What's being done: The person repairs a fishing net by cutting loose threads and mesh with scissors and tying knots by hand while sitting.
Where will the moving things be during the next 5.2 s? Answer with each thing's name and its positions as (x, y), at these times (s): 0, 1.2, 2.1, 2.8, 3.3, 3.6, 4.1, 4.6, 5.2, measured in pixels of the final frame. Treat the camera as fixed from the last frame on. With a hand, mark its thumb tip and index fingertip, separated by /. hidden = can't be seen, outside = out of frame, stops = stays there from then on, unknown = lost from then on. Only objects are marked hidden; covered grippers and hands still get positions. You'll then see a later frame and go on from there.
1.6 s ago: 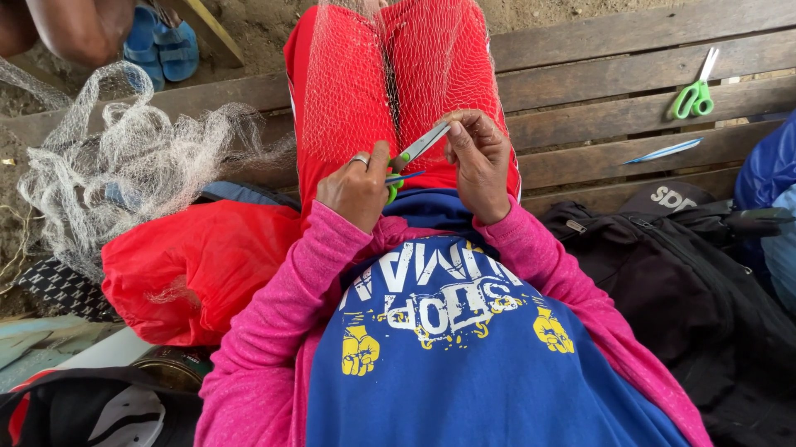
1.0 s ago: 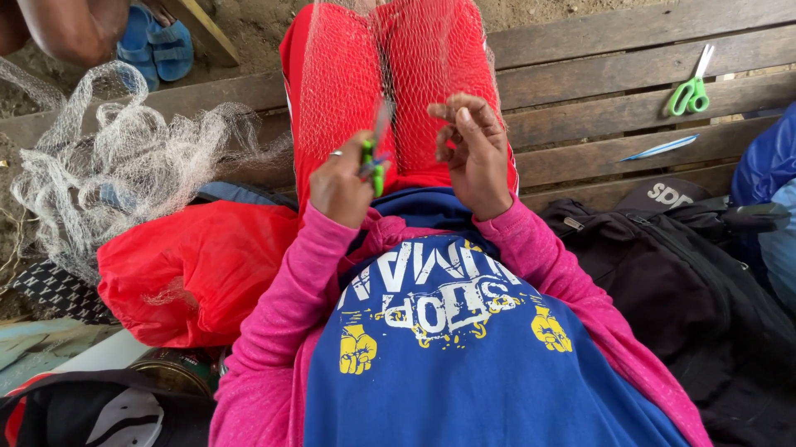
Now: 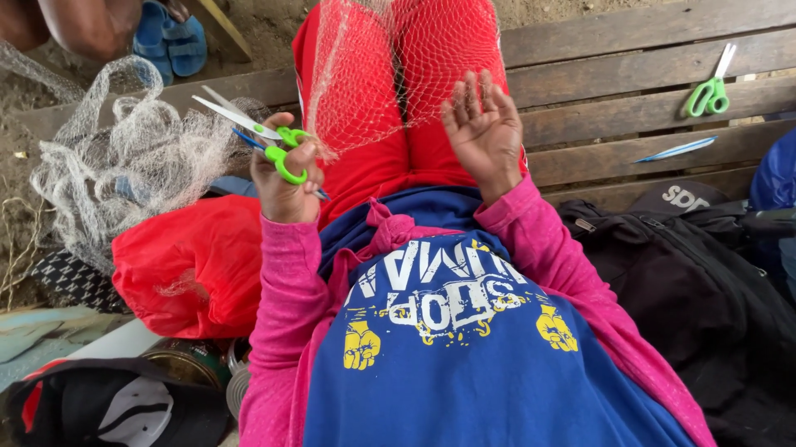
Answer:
green-handled scissors: (265, 134) (260, 146) (239, 151) (249, 148) (273, 139) (279, 135) (274, 138) (273, 139) (312, 128)
blue netting needle: (264, 151) (254, 150) (233, 150) (242, 146) (268, 135) (272, 133) (267, 133) (267, 136) (305, 130)
white mesh fishing net: (392, 75) (389, 88) (393, 88) (394, 103) (405, 97) (409, 107) (429, 114) (426, 114) (431, 110)
left hand: (313, 144)/(292, 119) (286, 158)/(267, 138) (261, 164)/(241, 145) (259, 162)/(243, 147) (283, 154)/(270, 141) (284, 146)/(272, 130) (284, 155)/(272, 135) (284, 154)/(274, 134) (341, 139)/(323, 121)
right hand: (490, 89)/(483, 73) (504, 100)/(498, 92) (556, 107)/(553, 100) (556, 119)/(526, 115) (561, 133)/(549, 135) (523, 168)/(511, 160) (533, 151)/(529, 154) (523, 149)/(522, 150) (499, 158)/(492, 151)

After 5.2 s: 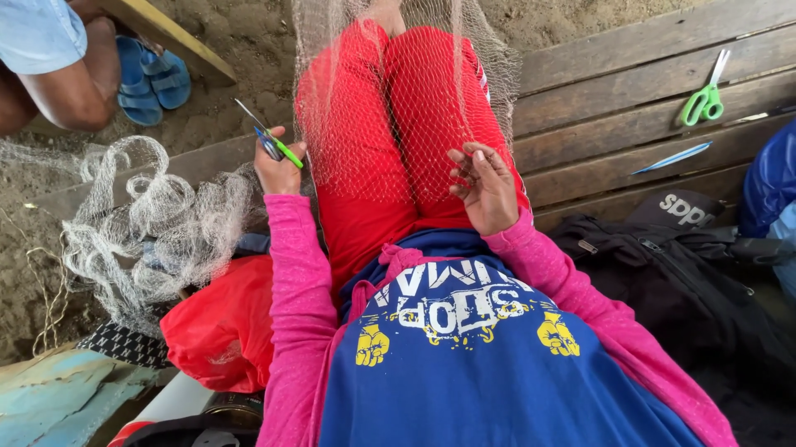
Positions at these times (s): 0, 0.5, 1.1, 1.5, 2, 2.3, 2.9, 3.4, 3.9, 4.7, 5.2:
green-handled scissors: (274, 139) (351, 191) (303, 223) (224, 223) (211, 213) (214, 209) (224, 208) (247, 213) (280, 204) (305, 211) (291, 198)
blue netting needle: (266, 143) (345, 192) (296, 220) (217, 224) (204, 217) (209, 214) (218, 214) (240, 215) (274, 202) (298, 209) (284, 198)
white mesh fishing net: (398, 106) (388, 112) (379, 118) (370, 121) (378, 121) (380, 122) (377, 132) (396, 110) (400, 109) (420, 106) (406, 121)
left hand: (307, 145)/(283, 129) (368, 181)/(355, 164) (306, 217)/(300, 204) (253, 217)/(228, 207) (245, 205)/(217, 200) (249, 204)/(216, 199) (257, 207)/(227, 198) (273, 213)/(252, 200) (298, 210)/(283, 195) (320, 218)/(310, 201) (312, 203)/(297, 186)
right hand: (476, 154)/(468, 147) (463, 150)/(455, 142) (501, 126)/(479, 118) (517, 122)/(512, 121) (530, 127)/(525, 126) (517, 137)/(513, 136) (510, 134)/(464, 145) (553, 118)/(545, 123) (522, 137)/(521, 142) (560, 123)/(554, 138) (543, 122)/(537, 124)

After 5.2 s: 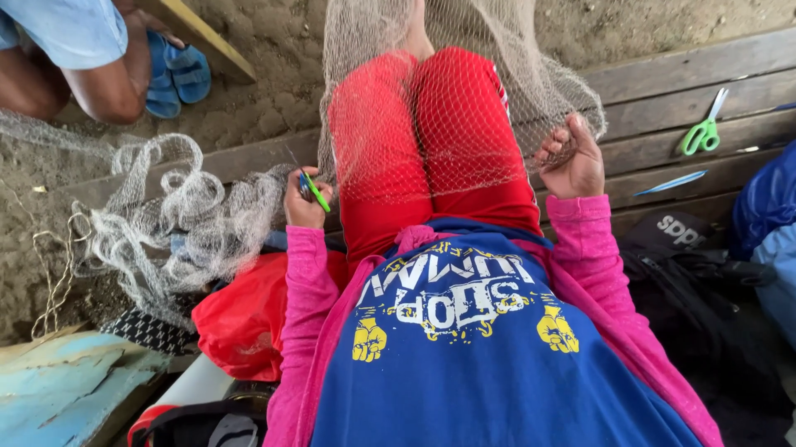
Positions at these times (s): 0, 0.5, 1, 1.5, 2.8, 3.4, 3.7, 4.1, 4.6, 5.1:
green-handled scissors: (310, 185) (312, 176) (319, 178) (316, 182) (420, 210) (435, 181) (431, 174) (430, 174) (428, 185) (424, 202)
blue netting needle: (303, 185) (304, 175) (313, 174) (309, 179) (403, 209) (415, 183) (409, 177) (407, 176) (409, 185) (405, 203)
white mesh fishing net: (435, 112) (429, 108) (398, 99) (375, 88) (395, 102) stops
left hand: (330, 191)/(317, 173) (332, 182)/(318, 163) (332, 180)/(319, 163) (332, 185)/(316, 169) (444, 243)/(455, 218) (463, 198)/(467, 198) (453, 185)/(456, 196) (448, 182)/(451, 198) (448, 201)/(461, 201) (450, 238)/(455, 205)
right hand: (574, 120)/(569, 122) (539, 117)/(536, 110) (458, 128)/(440, 131) (416, 71)/(416, 79) (466, 101)/(458, 109) (430, 158)/(435, 120) (445, 150)/(447, 115) (463, 138)/(454, 111) (464, 129)/(445, 115) (474, 111)/(463, 110)

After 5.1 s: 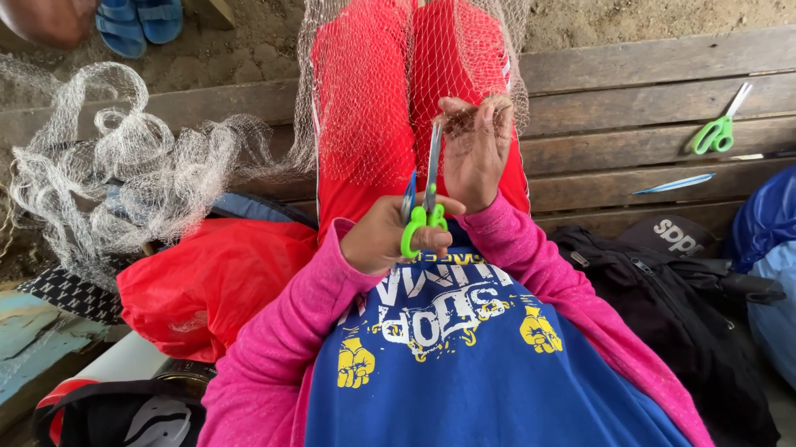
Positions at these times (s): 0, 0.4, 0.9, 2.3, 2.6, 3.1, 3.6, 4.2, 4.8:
green-handled scissors: (429, 201) (430, 184) (429, 174) (327, 107) (308, 85) (115, 92) (288, 35) (426, 171) (488, 159)
blue netting needle: (409, 200) (408, 182) (407, 172) (325, 111) (300, 87) (107, 93) (273, 33) (412, 184) (478, 178)
white mesh fishing net: (408, 87) (402, 81) (402, 83) (431, 78) (431, 79) (363, 81) (435, 78) (462, 71) (459, 94)
left hand: (453, 242)/(460, 207) (451, 209)/(465, 199) (450, 193)/(450, 205) (361, 117)/(325, 87) (334, 97)/(312, 73) (128, 106)/(105, 83) (309, 60)/(293, 38) (420, 185)/(405, 152) (452, 160)/(459, 143)
right hand: (491, 111)/(480, 108) (478, 114)/(463, 116) (476, 110)/(465, 112) (500, 107)/(492, 108) (527, 106)/(524, 104) (540, 120)/(537, 125) (545, 124)/(540, 133) (544, 127)/(540, 130) (521, 163)/(510, 139)

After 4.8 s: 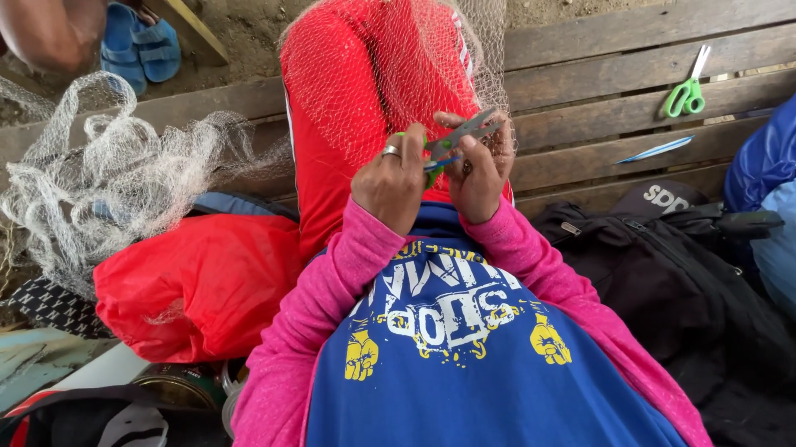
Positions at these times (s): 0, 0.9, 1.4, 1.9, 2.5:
green-handled scissors: (445, 145) (406, 184) (408, 181) (411, 186) (416, 185)
blue netting needle: (439, 164) (375, 187) (384, 187) (380, 194) (385, 193)
white mesh fishing net: (404, 81) (421, 93) stops
left hand: (415, 152)/(416, 131) (385, 212)/(408, 172) (398, 209)/(412, 165) (407, 211)/(417, 174) (410, 212)/(419, 175)
right hand: (469, 138)/(456, 117) (494, 135)/(495, 134) (485, 138)/(488, 134) (486, 141)/(489, 136) (475, 146)/(479, 144)

